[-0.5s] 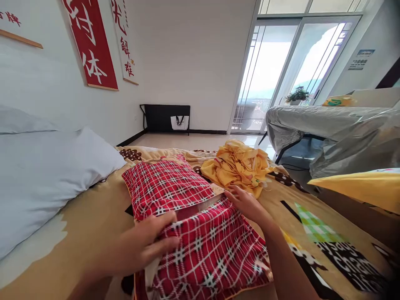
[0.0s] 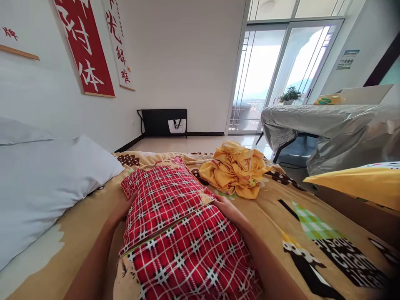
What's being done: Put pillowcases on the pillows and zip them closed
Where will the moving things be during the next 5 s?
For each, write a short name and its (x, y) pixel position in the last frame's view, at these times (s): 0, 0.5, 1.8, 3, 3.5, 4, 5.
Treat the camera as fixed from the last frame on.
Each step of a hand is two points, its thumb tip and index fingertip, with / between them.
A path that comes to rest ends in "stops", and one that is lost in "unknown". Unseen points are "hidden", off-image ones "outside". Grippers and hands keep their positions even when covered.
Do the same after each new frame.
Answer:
pillow in red plaid pillowcase: (178, 221) (169, 217) (219, 197) (164, 221) (181, 240) (181, 240) (188, 204)
left hand: (140, 190)/(136, 201) (131, 181)/(130, 181) (106, 182)/(112, 168) unknown
right hand: (209, 199)/(204, 201) (211, 205)/(205, 207) (295, 137)/(286, 140) outside (289, 179)/(292, 170) (286, 258)/(279, 254) (288, 230)/(281, 232)

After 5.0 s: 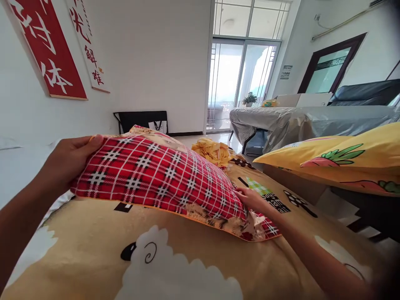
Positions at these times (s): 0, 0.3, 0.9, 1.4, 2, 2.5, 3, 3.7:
pillow in red plaid pillowcase: (169, 179) (166, 206) (160, 201) (161, 209) (165, 206) (164, 204) (163, 208) (162, 208)
left hand: (103, 139)/(102, 146) (90, 204)/(87, 213) unknown
right hand: (235, 190)/(234, 194) (221, 198)/(221, 200) (194, 191)/(194, 195) (222, 211)/(216, 208) (211, 191)/(218, 198) (199, 211)/(201, 210) (205, 230)/(208, 233) (206, 228)/(212, 231)

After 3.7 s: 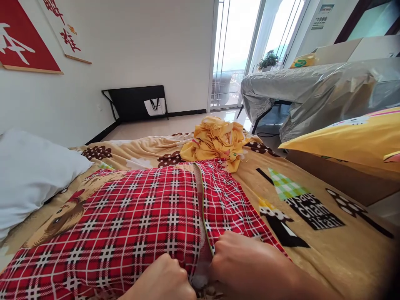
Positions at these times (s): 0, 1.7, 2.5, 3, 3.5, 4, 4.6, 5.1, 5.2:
pillow in red plaid pillowcase: (150, 233) (143, 232) (133, 241) (125, 247) (118, 254) (120, 253) (119, 252) (123, 248) (123, 248)
right hand: (221, 273)/(231, 281) (188, 229)/(196, 245) unknown

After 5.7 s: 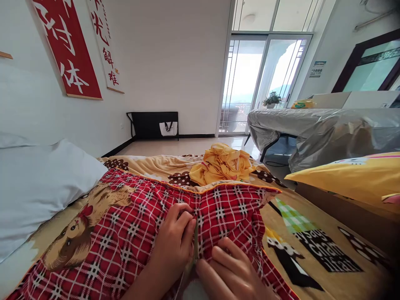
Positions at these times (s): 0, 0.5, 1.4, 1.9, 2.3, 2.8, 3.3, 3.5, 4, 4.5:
left hand: (191, 218)/(195, 227) (199, 236)/(194, 252) (195, 233)/(194, 250) (203, 242)/(195, 255) (196, 225)/(189, 245) (197, 242)/(201, 230) (198, 253)/(206, 245) (195, 262)/(203, 259) (202, 271)/(215, 280) (212, 272)/(208, 273)
right hand: (212, 267)/(203, 278) (213, 259)/(203, 267) (209, 265)/(204, 282) (209, 263)/(211, 286) (209, 263)/(210, 284) (215, 253)/(212, 265) (211, 238)/(214, 255) (211, 242)/(215, 258) (210, 245)/(216, 255) (211, 244)/(216, 255)

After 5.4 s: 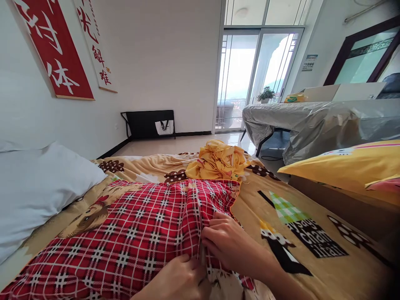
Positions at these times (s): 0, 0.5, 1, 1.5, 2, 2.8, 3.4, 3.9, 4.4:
left hand: (209, 289)/(201, 292) (204, 292)/outside (202, 259)/(196, 267) (195, 242)/(203, 238) (194, 246)/(202, 256) (191, 235)/(200, 238) (196, 241)/(208, 233) (189, 227)/(201, 226) (189, 221)/(189, 231)
right hand: (205, 238)/(211, 249) (205, 236)/(211, 247) (206, 233)/(211, 246) (206, 235)/(210, 246) (205, 244)/(206, 256) (204, 262)/(211, 274) (201, 266)/(207, 277) (199, 273)/(209, 285) (206, 281)/(212, 289)

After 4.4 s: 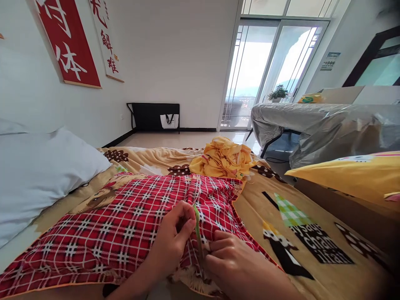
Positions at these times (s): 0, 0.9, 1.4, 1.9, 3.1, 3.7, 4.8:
left hand: (196, 215)/(195, 225) (199, 250)/(196, 259) (197, 239)/(203, 237) (200, 227)/(207, 224) (206, 241)/(201, 244) (200, 244)/(200, 244) (199, 223)/(196, 238)
right hand: (209, 274)/(215, 283) (214, 254)/(219, 269) (219, 236)/(214, 242) (222, 241)/(211, 241) (215, 235)/(210, 241) (215, 229)/(211, 237) (217, 237)/(210, 245)

